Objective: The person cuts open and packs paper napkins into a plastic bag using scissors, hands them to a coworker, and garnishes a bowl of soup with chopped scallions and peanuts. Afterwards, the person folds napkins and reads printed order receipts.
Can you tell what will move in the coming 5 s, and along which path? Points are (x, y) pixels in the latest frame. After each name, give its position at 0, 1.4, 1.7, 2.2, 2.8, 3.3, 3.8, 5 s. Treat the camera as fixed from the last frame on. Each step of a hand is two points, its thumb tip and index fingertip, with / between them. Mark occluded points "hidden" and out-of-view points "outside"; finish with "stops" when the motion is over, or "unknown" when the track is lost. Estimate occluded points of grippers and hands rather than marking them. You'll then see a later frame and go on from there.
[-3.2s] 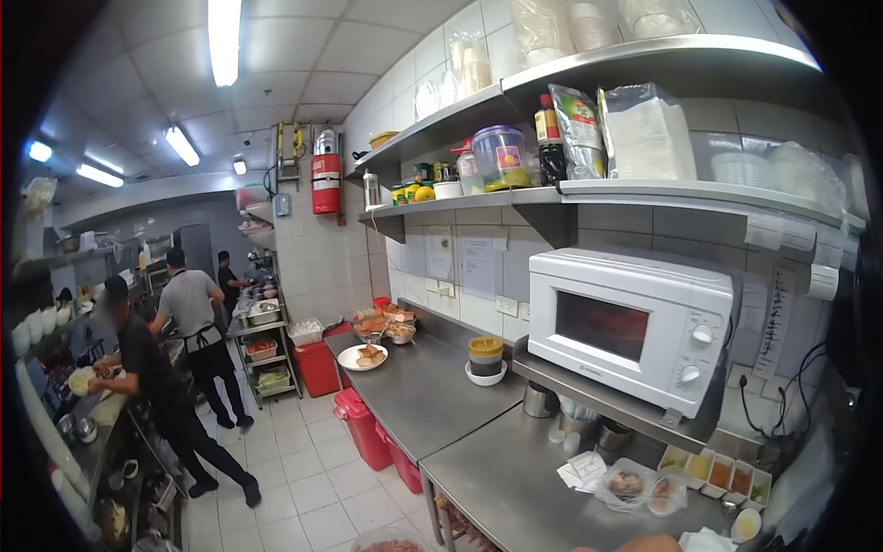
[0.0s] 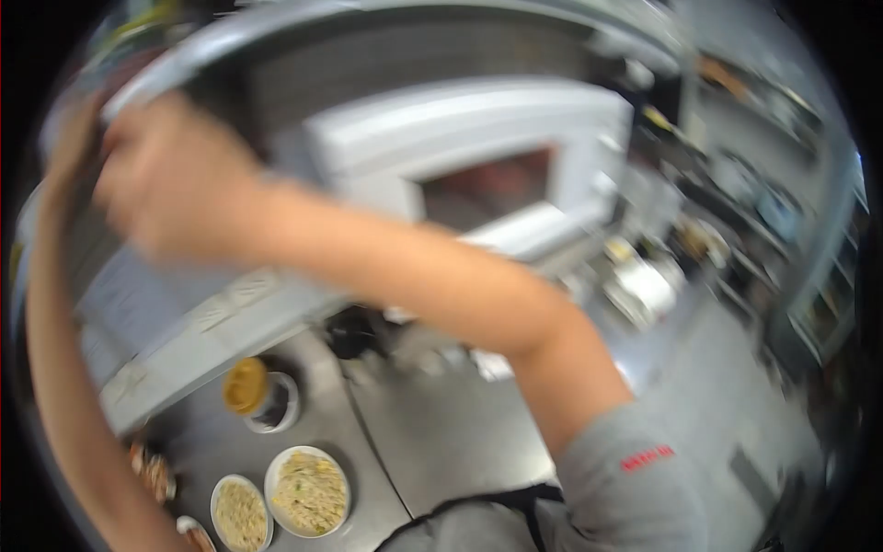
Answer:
stack of white paper napkins: (642, 290) (665, 271) (666, 266) (657, 269) (650, 282) (660, 254) (643, 290) (642, 301)
left hand: (101, 105)/(101, 77) (662, 304)/(660, 297) (651, 252)/(648, 247) (627, 297)/(621, 294) (631, 287)/(621, 295) (642, 246)/(637, 254) (622, 295)/(602, 311) (645, 180)/(640, 171)
right hand: (128, 216)/(134, 201) (670, 300)/(660, 284) (658, 264)/(648, 260) (665, 288)/(656, 281) (654, 277)/(646, 282) (661, 247)/(649, 252) (643, 282)/(639, 273) (648, 176)/(646, 168)

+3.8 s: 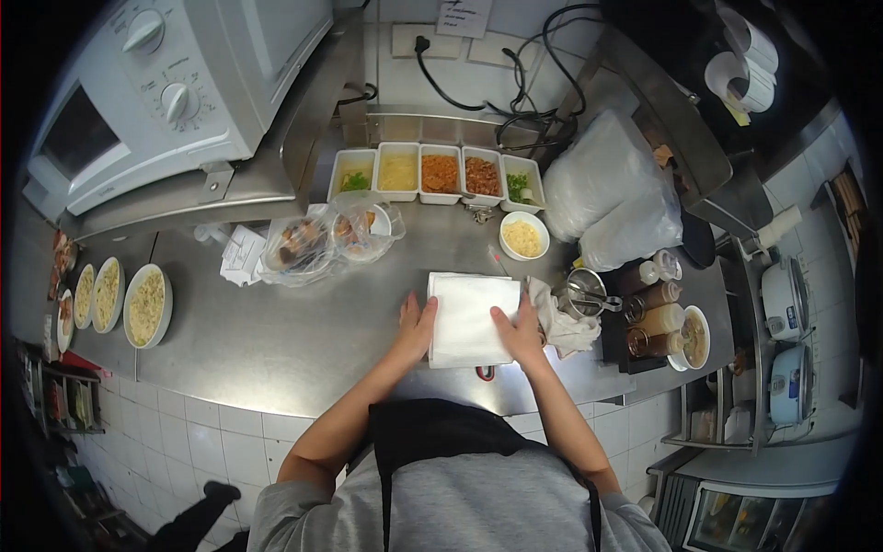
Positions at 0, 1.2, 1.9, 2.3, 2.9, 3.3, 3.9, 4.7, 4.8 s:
stack of white paper napkins: (473, 319) (451, 333) (451, 333) (451, 333) (451, 333) (451, 333) (451, 333) (448, 354) (449, 354)
clear plastic bag with blue print: hidden (629, 168) (621, 72) (576, 145) (440, 305) (350, 353) (323, 365) (327, 371) (327, 371)
left hand: (433, 299)/(410, 295) (634, 166)/(634, 144) outside (600, 252)/(538, 126) (370, 332)/(366, 306) (322, 366)/(320, 346) (275, 373)/(279, 346) (296, 369)/(300, 362) (299, 362)/(306, 351)
right hand: (493, 308)/(512, 290) (642, 162)/(649, 149) (614, 186)/(639, 171) (576, 193)/(591, 175) (507, 286)/(498, 257) (382, 336)/(376, 321) (369, 371)/(365, 369) (449, 355)/(430, 323) (447, 356)/(430, 321)

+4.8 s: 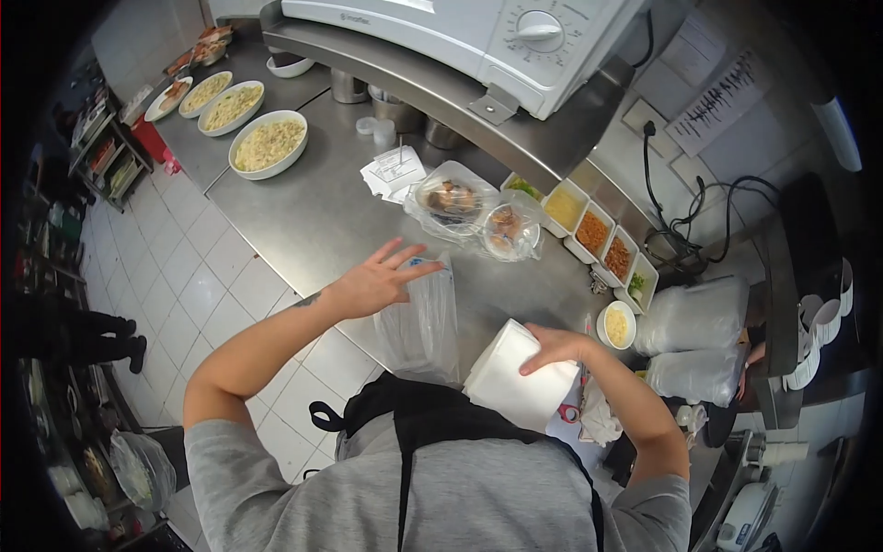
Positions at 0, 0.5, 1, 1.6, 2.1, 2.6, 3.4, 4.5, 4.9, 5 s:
stack of white paper napkins: (519, 375) (600, 341) (462, 319) (460, 316) (465, 319) (496, 325) (483, 323) (470, 304) (466, 293) (458, 297)
clear plastic bag with blue print: (419, 320) (474, 314) (453, 372) (450, 366) (447, 374) (451, 300) (460, 289) (478, 291) (478, 294) (465, 293)
left hand: (405, 295)/(416, 290) (432, 323)/(440, 288) (438, 331)/(447, 302) (413, 341)/(427, 302) (417, 337)/(422, 293) (439, 356)/(470, 329) (437, 308)/(434, 307) (451, 332)/(457, 314) (441, 342)/(448, 334) (411, 326)/(414, 312)
right hand: (523, 376)/(518, 340) (587, 337)/(560, 315) (481, 319)/(481, 303) (473, 313)/(495, 292) (435, 349)/(423, 320) (442, 325)/(446, 290) (455, 353)/(456, 315) (466, 341)/(461, 308) (429, 292)/(442, 257) (441, 311)/(446, 268)

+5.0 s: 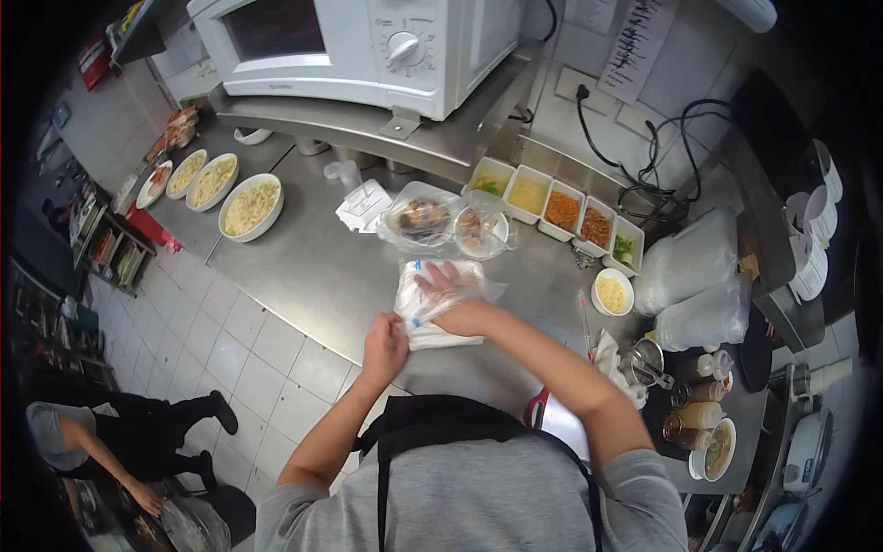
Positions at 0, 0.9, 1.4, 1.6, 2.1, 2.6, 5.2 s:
stack of white paper napkins: (439, 302) (437, 278) (432, 289) (433, 289) (432, 287) (429, 292) hidden
left hand: (402, 337)/(399, 324) (411, 314)/(407, 295) (390, 296)/(400, 309) (393, 301)/(395, 312) (384, 321)/(391, 317) (381, 319)/(381, 306) (661, 458)/(668, 459)
right hand: (426, 318)/(423, 278) (473, 319)/(457, 286) (491, 291)/(489, 290) (482, 310)/(486, 296) (481, 314)/(476, 298) (488, 301)/(481, 282) (560, 545)/(573, 534)

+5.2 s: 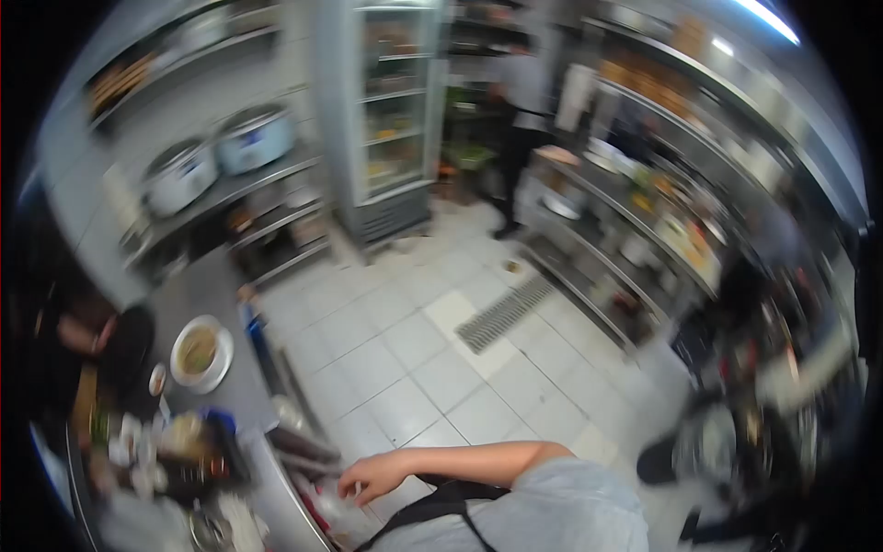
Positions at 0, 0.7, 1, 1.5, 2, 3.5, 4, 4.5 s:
right hand: (361, 506)/(345, 497) outside (254, 544)/(221, 526) unknown

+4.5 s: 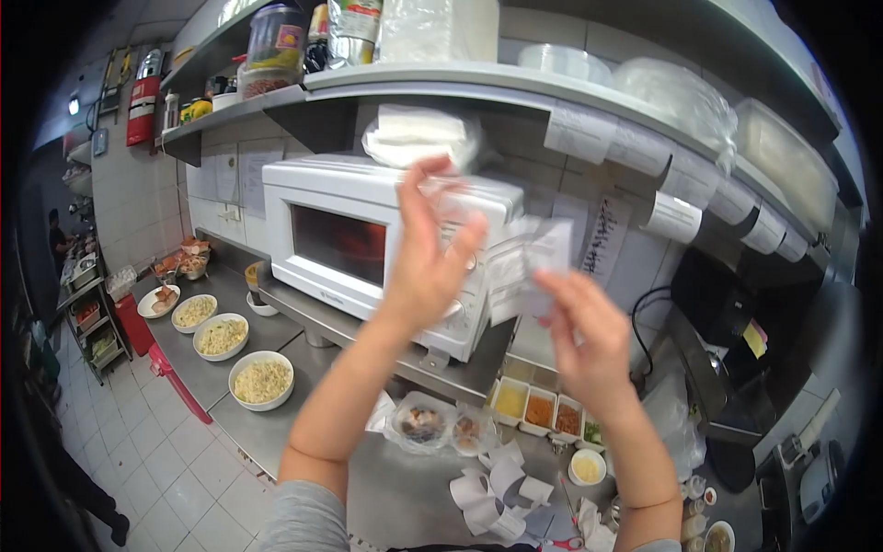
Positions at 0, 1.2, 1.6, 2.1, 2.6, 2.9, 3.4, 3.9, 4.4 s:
curled strip of printed receipts: (498, 494) (498, 494) (498, 494) (498, 494) (506, 492) (514, 473) (528, 492) (523, 507) (531, 490)
printed order receipt: (530, 268) (372, 109) hidden hidden hidden (390, 124) stops
printed order receipt: hidden hidden hidden hidden (540, 500) (584, 473) (577, 453) (570, 476) (580, 435)
crumpled white cloth: (608, 531) (608, 531) (608, 531) (612, 522) (631, 514) stops
left hand: (482, 215)/(447, 159) (329, 154)/(334, 129) (543, 515)/(543, 507) (591, 532)/(591, 527) (543, 503)/(538, 501) (527, 453)/(527, 449) (553, 455)/(562, 451) (557, 487)/(568, 471) (556, 479)/(560, 429)
right hand: (560, 314)/(543, 278) (388, 131)/(388, 87) (600, 485)/(588, 456) (596, 541)/(600, 538) (550, 497)/(554, 485) (601, 470)/(596, 454) (599, 450)/(604, 428) (582, 469)/(572, 431) (594, 432)/(585, 428)

